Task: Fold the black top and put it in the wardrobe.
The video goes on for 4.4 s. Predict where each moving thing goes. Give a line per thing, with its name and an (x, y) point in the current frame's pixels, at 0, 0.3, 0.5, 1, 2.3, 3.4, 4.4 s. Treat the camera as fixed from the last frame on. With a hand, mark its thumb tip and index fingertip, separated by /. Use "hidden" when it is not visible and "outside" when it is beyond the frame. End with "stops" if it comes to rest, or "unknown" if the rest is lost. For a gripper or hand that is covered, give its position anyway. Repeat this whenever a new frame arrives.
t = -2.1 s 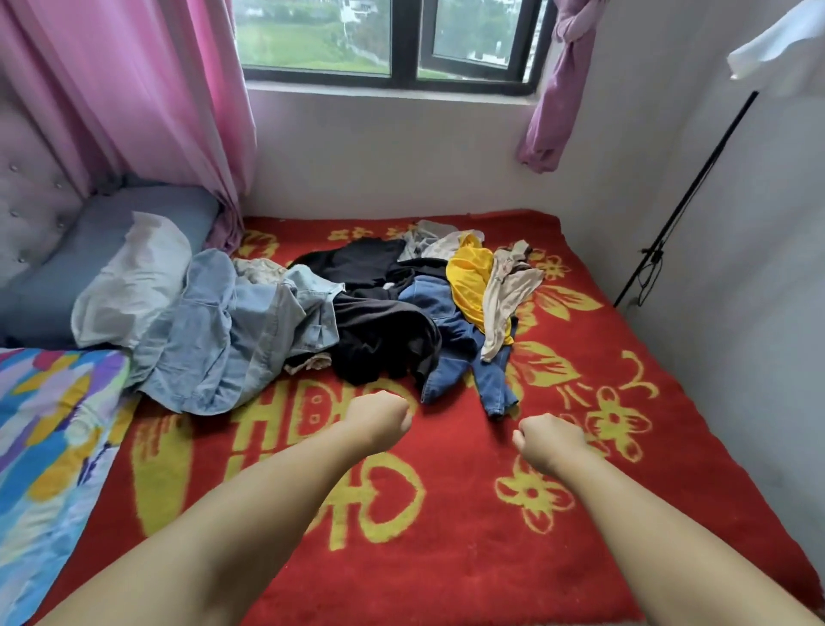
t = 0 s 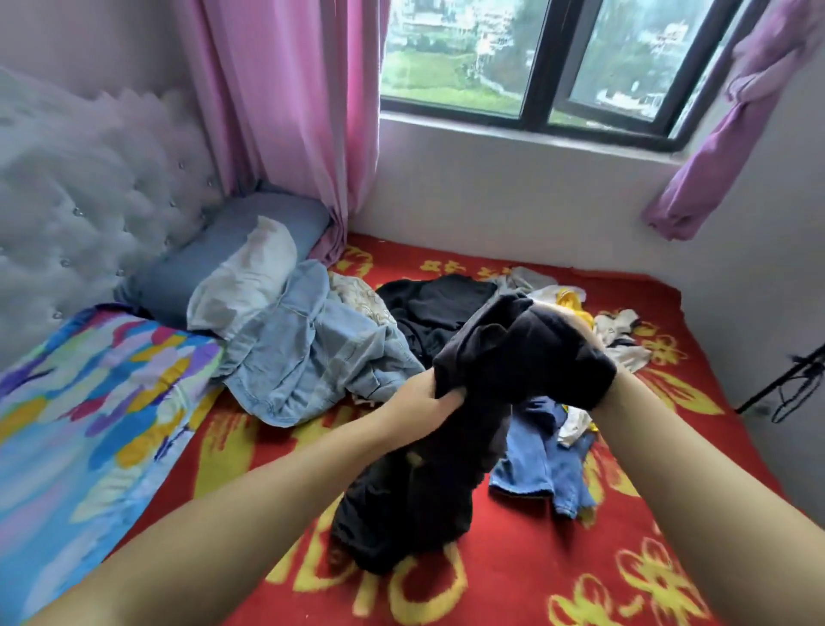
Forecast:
black short-sleeved top: (483, 387) (458, 433) (414, 415) (413, 414) (466, 405) (441, 429) (454, 399)
left hand: (461, 387)/(464, 376) (352, 301)/(389, 297) (339, 280)/(378, 276) (475, 338)/(495, 283) (287, 270)/(311, 268) (332, 255)/(331, 274) (522, 239)/(561, 175)

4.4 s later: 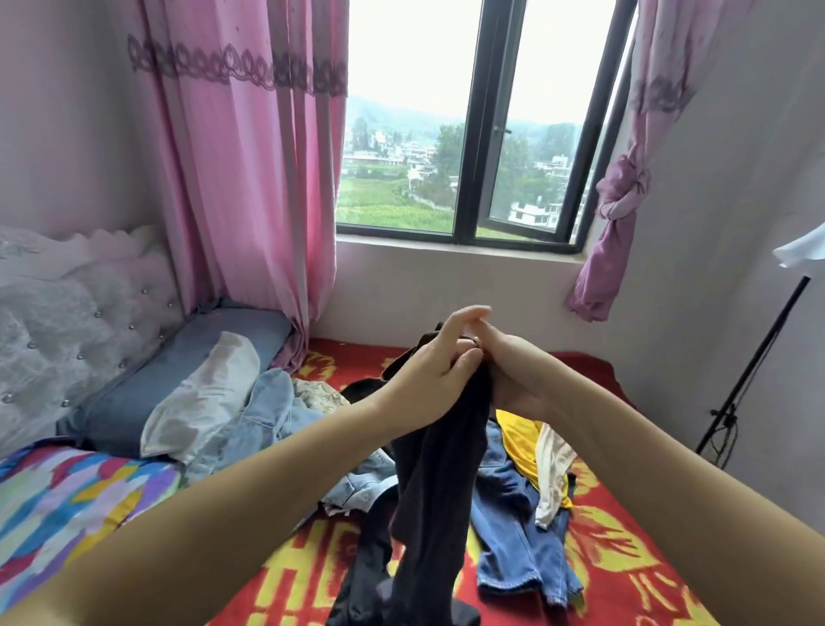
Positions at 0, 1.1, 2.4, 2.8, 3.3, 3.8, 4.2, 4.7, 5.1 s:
black short-sleeved top: (441, 478) (447, 433) (264, 340) (271, 621) outside outside outside outside outside
left hand: (474, 348)/(491, 305) (444, 275)/(443, 272) (134, 327)/(137, 316) outside outside outside outside outside outside
right hand: (457, 316)/(437, 352) (582, 363)/(574, 381) (409, 316)/(398, 311) outside outside/(400, 621) outside/(377, 616) outside/(345, 620) outside outside

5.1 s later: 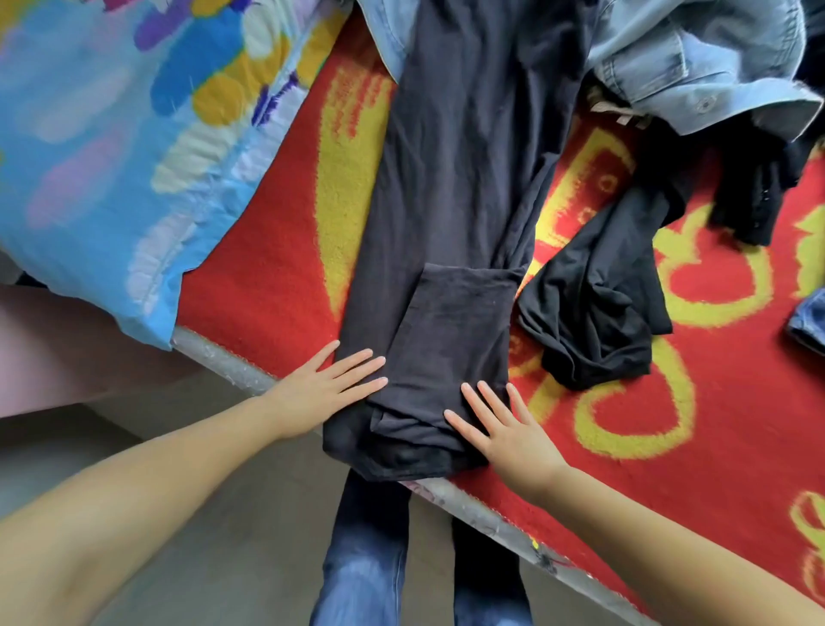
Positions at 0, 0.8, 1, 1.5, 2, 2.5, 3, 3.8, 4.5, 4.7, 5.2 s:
black short-sleeved top: (451, 245) (455, 192) (461, 188) (447, 221) (428, 271) (429, 263) (420, 281) (422, 252) hidden hidden outside
left hand: (314, 382)/(383, 371) (361, 237)/(356, 215) (406, 349)/(424, 283) (349, 360)/(410, 357) (362, 263)/(360, 237) (349, 368)/(409, 332) (353, 209)/(364, 176) (364, 278)/(413, 236) outside outside outside
right hand: (501, 438)/(451, 403) (527, 271)/(553, 231) (465, 366)/(452, 299) (479, 381)/(433, 358) (496, 305)/(496, 274) (464, 379)/(430, 329) (526, 241)/(505, 213) (480, 285)/(442, 237) (291, 320)/(70, 220) outside outside

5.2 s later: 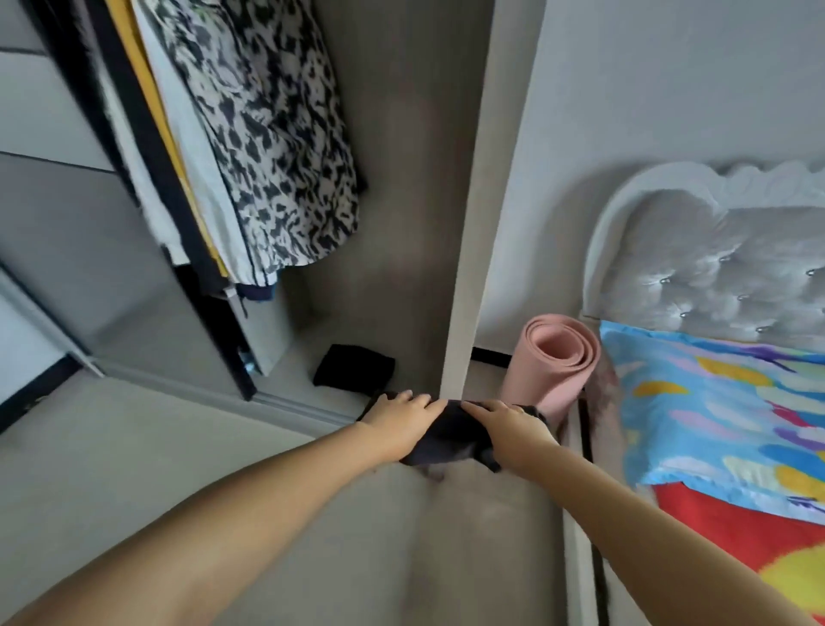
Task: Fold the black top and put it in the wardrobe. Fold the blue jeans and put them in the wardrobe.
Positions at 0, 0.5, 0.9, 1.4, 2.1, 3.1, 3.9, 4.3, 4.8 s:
black short-sleeved top: (451, 432) (323, 367) (321, 322) (333, 329) (347, 364) (319, 288) hidden hidden hidden
left hand: (405, 428)/(441, 389) (290, 357)/(318, 333) (294, 334)/(317, 314) (315, 339)/(336, 328) (325, 383)/(341, 367) (379, 333)/(381, 339) (612, 597)/(597, 596) outside outside
right hand: (488, 449)/(460, 398) (365, 370)/(335, 339) (349, 330)/(331, 314) (353, 345)/(349, 331) (347, 389)/(349, 372) (399, 358)/(398, 368) outside outside outside

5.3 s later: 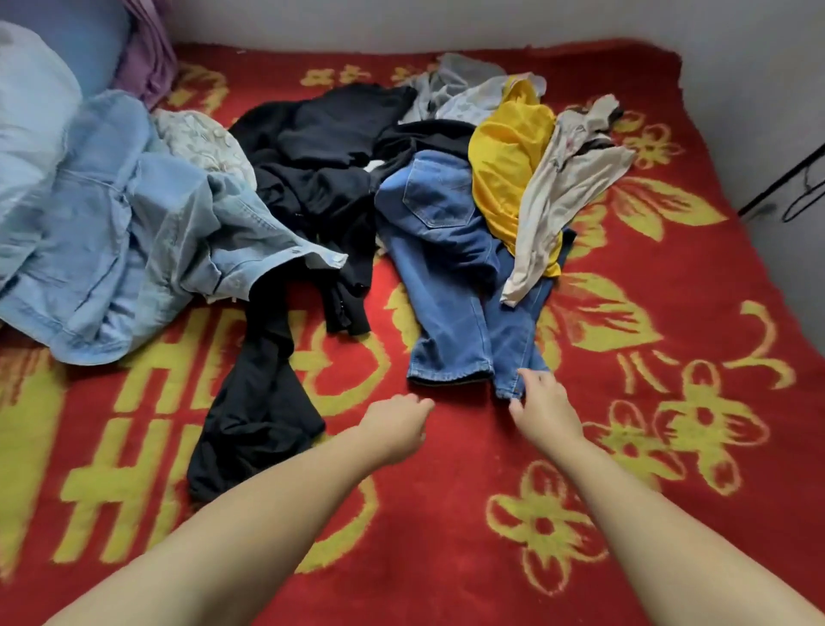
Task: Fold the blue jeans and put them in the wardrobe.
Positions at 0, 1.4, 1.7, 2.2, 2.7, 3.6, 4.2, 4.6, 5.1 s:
blue jeans: (458, 265) (392, 507) (391, 503) (404, 466) (373, 459) hidden (420, 497) (443, 494) (538, 553)
left hand: (418, 421)/(423, 405) outside (376, 449)/(391, 445) (409, 375)/(406, 333) (391, 490)/(383, 491) unknown
right hand: (513, 397)/(518, 371) outside (491, 463)/(476, 444) (475, 393)/(472, 370) (417, 396)/(445, 369) unknown

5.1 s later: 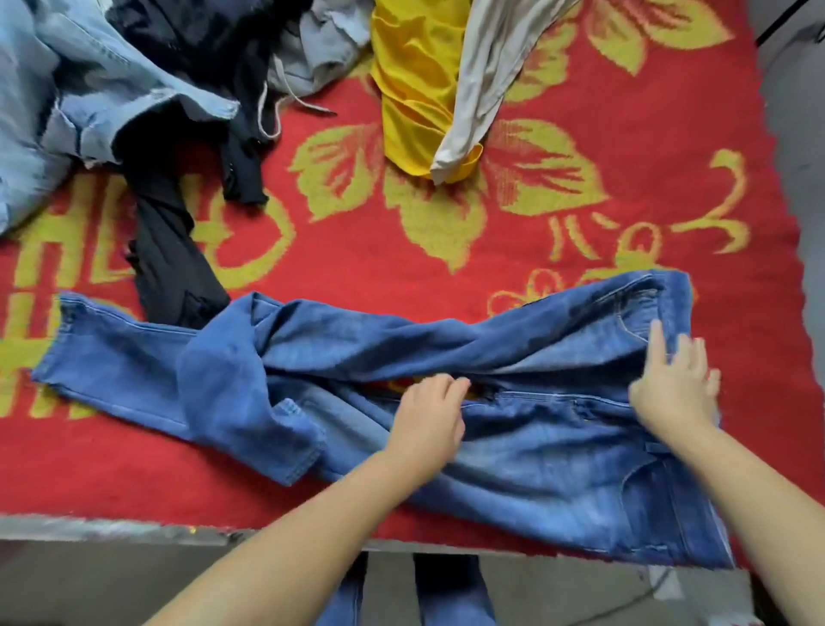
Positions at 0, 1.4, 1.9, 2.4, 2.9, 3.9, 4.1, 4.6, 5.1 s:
blue jeans: (425, 413) (362, 366) (356, 373) (364, 367) (316, 344) (288, 357) (289, 363) (277, 358) (293, 428)
left hand: (454, 415)/(463, 378) (251, 307)/(270, 287) (149, 297)/(124, 298) (172, 260)/(155, 225) (87, 245)/(82, 257) outside outside (107, 237)/(115, 223) outside/(12, 432)
right hand: (645, 385)/(661, 323) (455, 319)/(453, 298) (460, 300)/(451, 313) (454, 327)/(446, 289) (249, 358)/(248, 303) (260, 408)/(248, 384) (244, 373)/(246, 376) (344, 275)/(348, 254) (272, 473)/(247, 447)

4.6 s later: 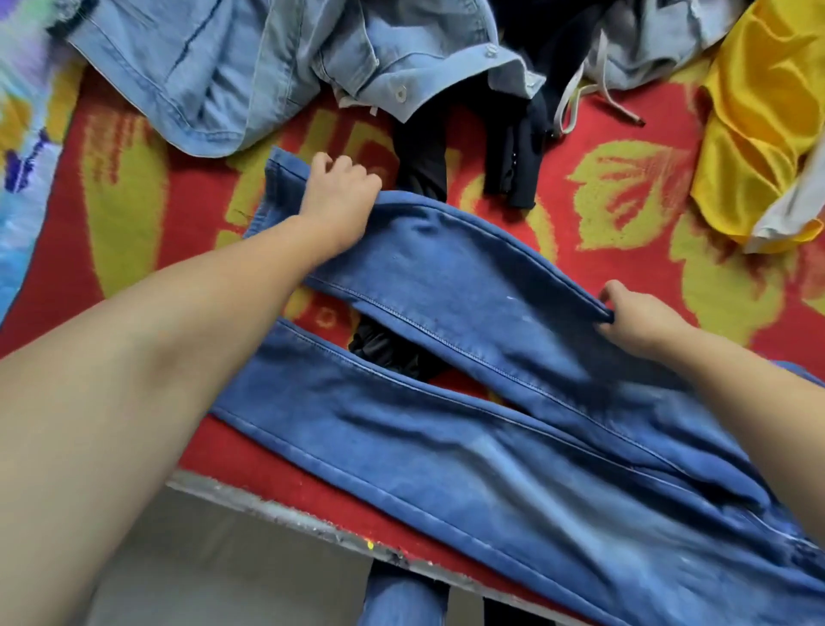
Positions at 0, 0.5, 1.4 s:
blue jeans: (516, 407) (522, 498) (658, 569)
left hand: (353, 203)/(362, 187) (187, 414)/(211, 399) (685, 517)/(695, 514)
right hand: (597, 326)/(603, 301) (522, 557)/(479, 507) outside

